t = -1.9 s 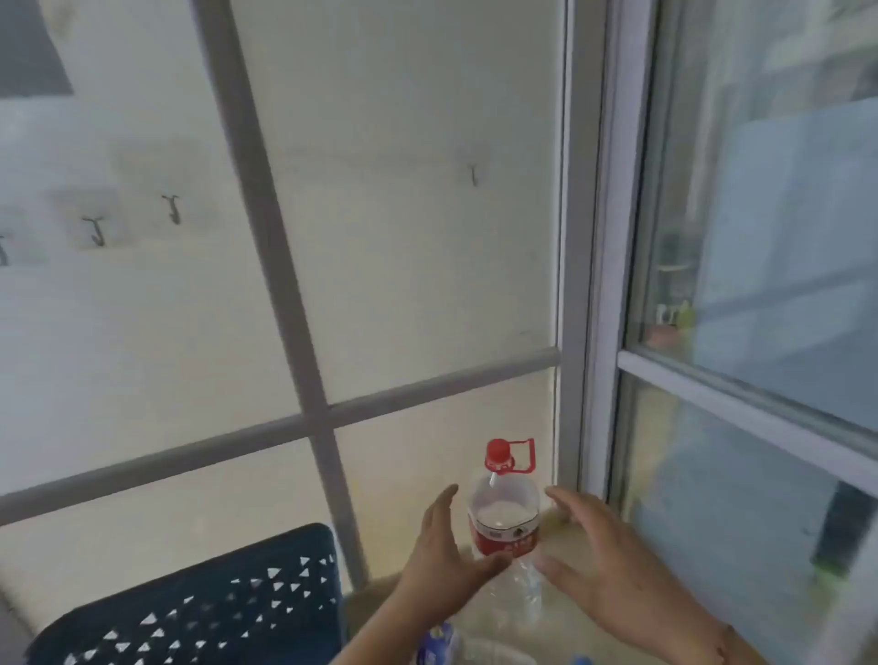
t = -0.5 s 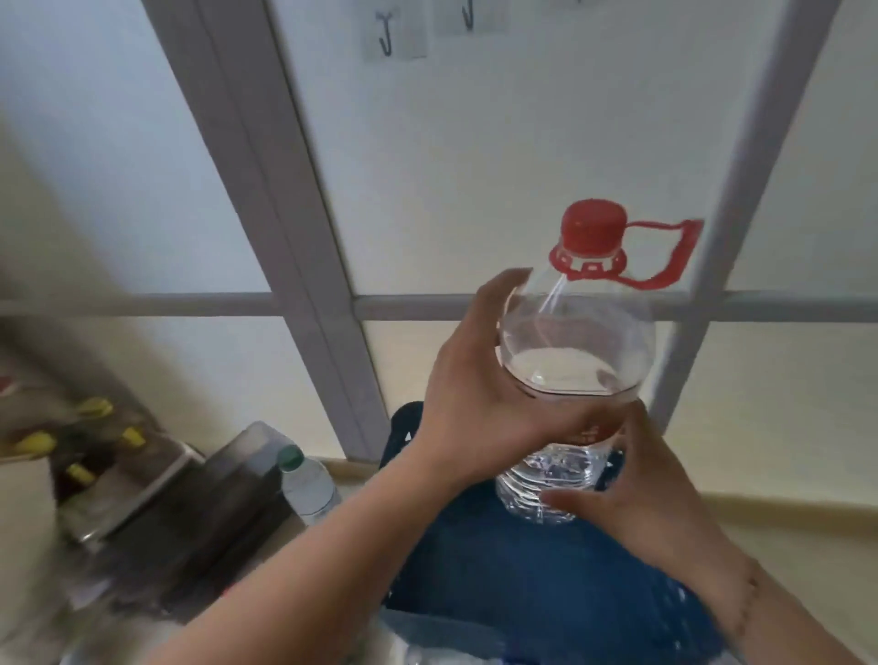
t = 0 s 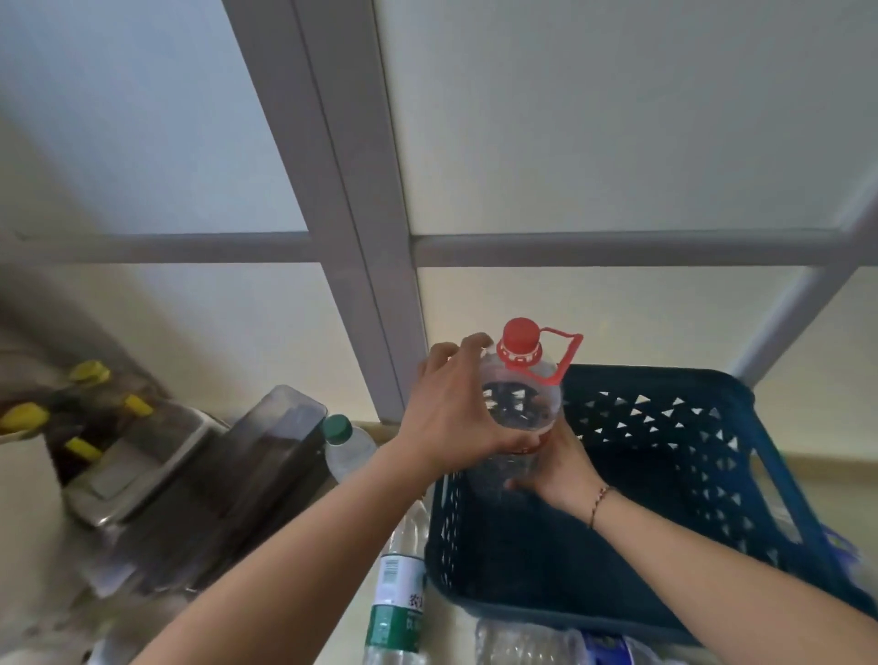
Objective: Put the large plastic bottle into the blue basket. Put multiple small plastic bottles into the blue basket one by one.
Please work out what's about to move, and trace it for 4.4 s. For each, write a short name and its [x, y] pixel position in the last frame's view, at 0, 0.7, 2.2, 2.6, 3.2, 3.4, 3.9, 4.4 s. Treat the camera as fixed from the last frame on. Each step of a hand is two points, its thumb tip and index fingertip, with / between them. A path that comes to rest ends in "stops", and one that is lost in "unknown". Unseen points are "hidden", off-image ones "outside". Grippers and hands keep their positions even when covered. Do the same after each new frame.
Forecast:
small bottle with red cap and red-white label: hidden outside [508, 632] [581, 433] [559, 435] [560, 435] [559, 445] [559, 445]
left hand: [543, 440]/[495, 342] [476, 561]/[444, 473] unknown
right hand: [497, 488]/[521, 403] [579, 580]/[566, 502] outside/[533, 575] [553, 431]/[566, 380] [537, 429]/[556, 397] [548, 446]/[586, 380] outside outside

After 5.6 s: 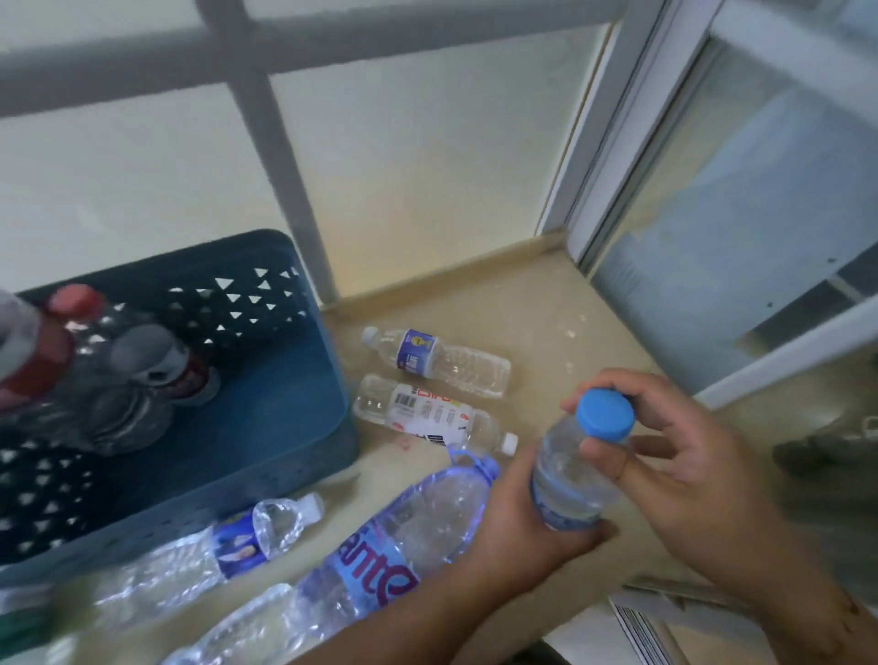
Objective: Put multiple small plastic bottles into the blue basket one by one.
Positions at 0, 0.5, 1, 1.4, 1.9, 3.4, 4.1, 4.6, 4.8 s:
small bottle with blue cap: [579, 463] [65, 349] [27, 471] [44, 470] stops
small bottle with red cap and picture label: outside outside outside outside outside [229, 312] [205, 318] [208, 331] [208, 331]
left hand: [607, 515]/[582, 444] [81, 418]/[29, 334] outside outside outside [218, 345]/[212, 354] [214, 330]/[201, 318] [450, 438]/[495, 411] [428, 427]/[466, 391]
right hand: [580, 451]/[579, 403] outside outside outside outside [147, 335]/[109, 247] [175, 334]/[156, 242] [509, 387]/[510, 360] [498, 450]/[500, 426]

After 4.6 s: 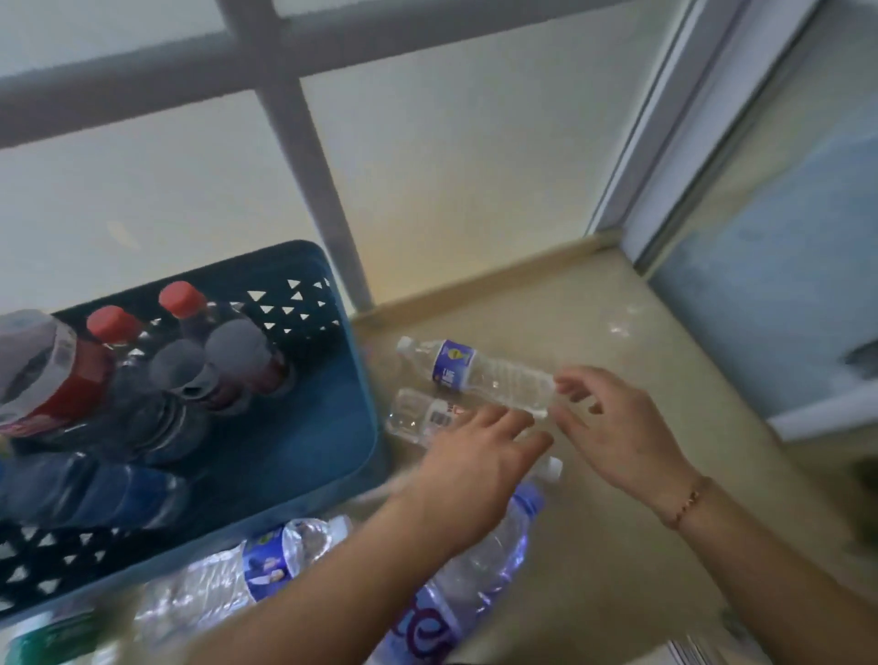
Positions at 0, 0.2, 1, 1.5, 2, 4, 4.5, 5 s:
small bottle with white cap and white label: [436, 420] [476, 435] [452, 204] [255, 332] [246, 333] [91, 376] stops
small bottle with white cap and blue label: [268, 661] [268, 661] [268, 661] [268, 661] [268, 661] outside outside [80, 434]
left hand: [483, 469]/[533, 439] [459, 447]/[501, 408] [465, 300]/[412, 150] [261, 324]/[232, 270] [253, 332]/[226, 255] outside outside [36, 433]/[12, 368]
right hand: [550, 411]/[551, 381] [536, 475]/[538, 447] [507, 131]/[498, 91] [239, 305]/[230, 286] [229, 298]/[234, 278] outside outside [54, 481]/[28, 393]

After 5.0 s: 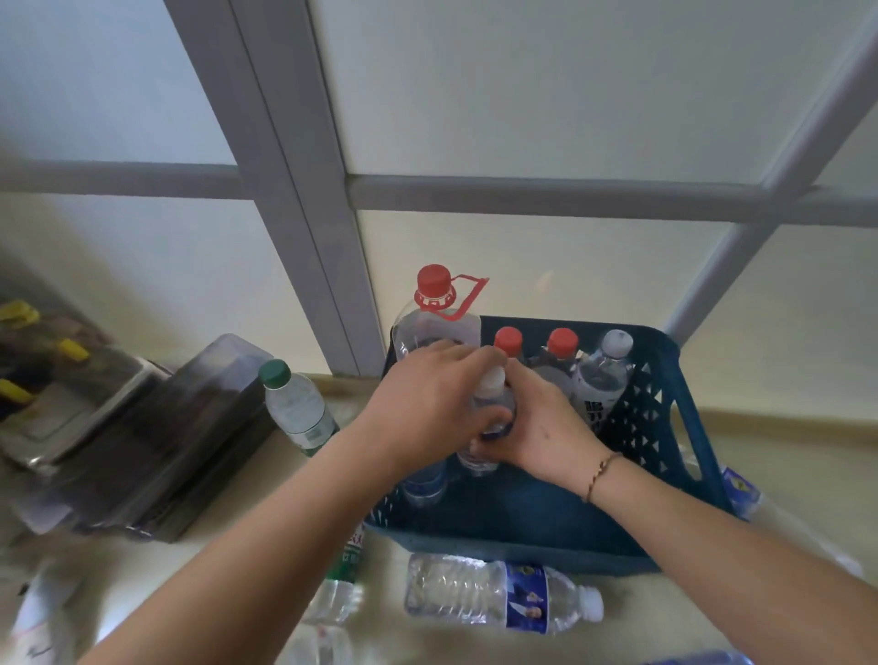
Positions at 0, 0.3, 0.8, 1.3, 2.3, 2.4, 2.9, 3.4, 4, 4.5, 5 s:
small bottle with white cap and blue label: [487, 415] [478, 436] [473, 442] [480, 434] stops
small bottle with green cap and green-white label: [298, 407] [298, 407] [298, 407] [286, 392] [607, 374] [621, 398] [433, 479] [581, 492] [638, 519] [650, 517] [650, 517]
left hand: [507, 408]/[507, 356] [454, 399]/[458, 367] [316, 405]/[272, 335] [307, 414]/[276, 356] [527, 438]/[538, 342] [476, 443]/[500, 379] [421, 423]/[450, 399] [500, 451]/[510, 398] [666, 586]/[656, 495] [594, 512]/[582, 415] [71, 611]/[62, 607]
right hand: [466, 443]/[473, 371] [471, 460]/[474, 402] [468, 486]/[473, 397] [468, 438]/[469, 366] [658, 318]/[671, 298] [670, 339]/[683, 320] [401, 476]/[427, 451] [592, 489]/[605, 449] [660, 558]/[666, 497] [660, 531]/[633, 463] [280, 619]/[277, 603]

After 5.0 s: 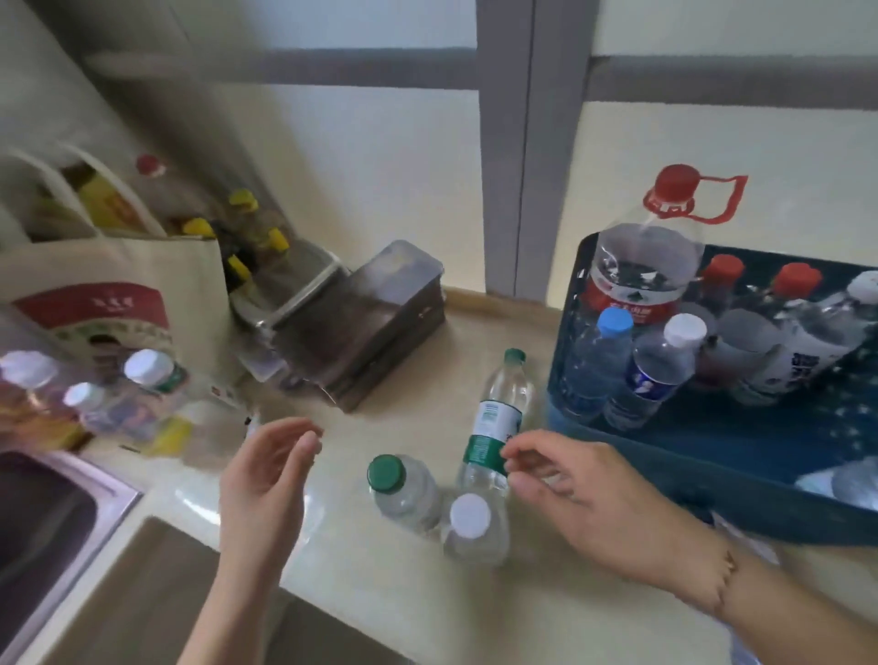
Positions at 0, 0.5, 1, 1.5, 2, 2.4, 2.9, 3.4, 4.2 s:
small bottle with green cap and green-white label: [495, 428] [498, 420] [490, 425] [470, 369] outside outside [842, 457] [861, 455] hidden
small bottle with green cap and green-white label: [405, 492] [405, 492] [405, 492] [405, 492] [405, 492] [405, 492] [405, 492] [405, 492] [394, 475]
left hand: [330, 430]/[327, 424] [516, 431]/[498, 374] [503, 430]/[491, 361] [481, 388]/[460, 303] [706, 392]/[850, 199] outside [792, 485]/[832, 408] [688, 331]/[701, 210] [428, 503]/[396, 440]
right hand: [506, 475]/[497, 463] [518, 420]/[500, 427] [473, 432]/[456, 418] [516, 396]/[493, 377] outside outside [832, 466]/[832, 413] [793, 415]/[779, 357] [390, 464]/[368, 441]

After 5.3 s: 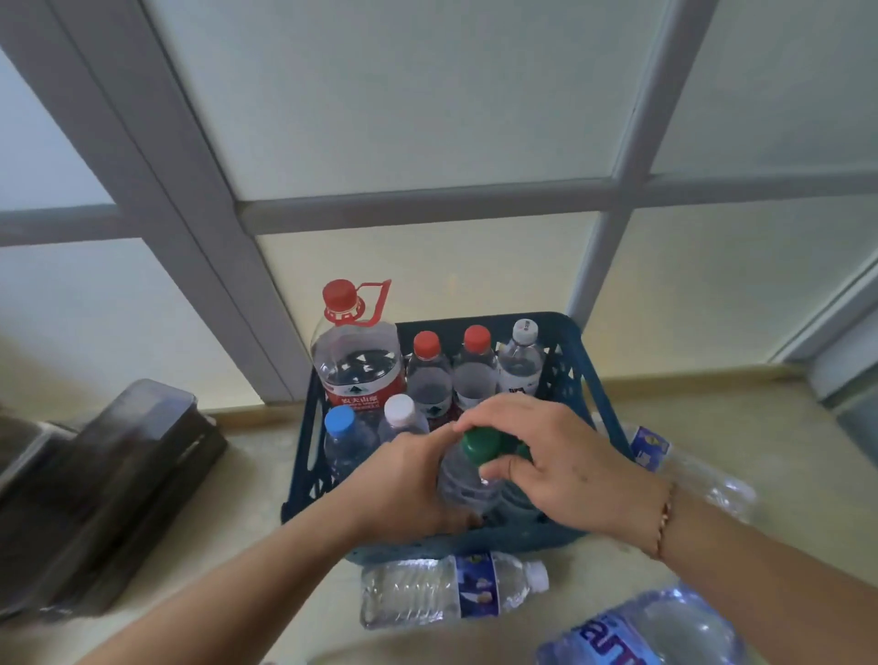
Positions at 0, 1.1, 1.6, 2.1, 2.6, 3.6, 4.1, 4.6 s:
small bottle with green cap and green-white label: [471, 473] [465, 497] stops
small bottle with white cap and blue-yellow label: [690, 473] [690, 473] [690, 473] [667, 469] [750, 457] [637, 302] [458, 410] [456, 426]
left hand: [483, 514]/[486, 432] [479, 499]/[499, 457] [682, 555]/[685, 507] [684, 454]/[608, 424] [784, 470]/[724, 393] [637, 361]/[595, 274] [450, 433]/[408, 405] [444, 436]/[416, 408]
right hand: [481, 465]/[451, 424] [515, 515]/[512, 466] [684, 443]/[668, 420] [727, 507]/[706, 466] [772, 380]/[741, 355] [723, 213]/[715, 170] [436, 394]/[435, 366] [439, 439]/[438, 406]

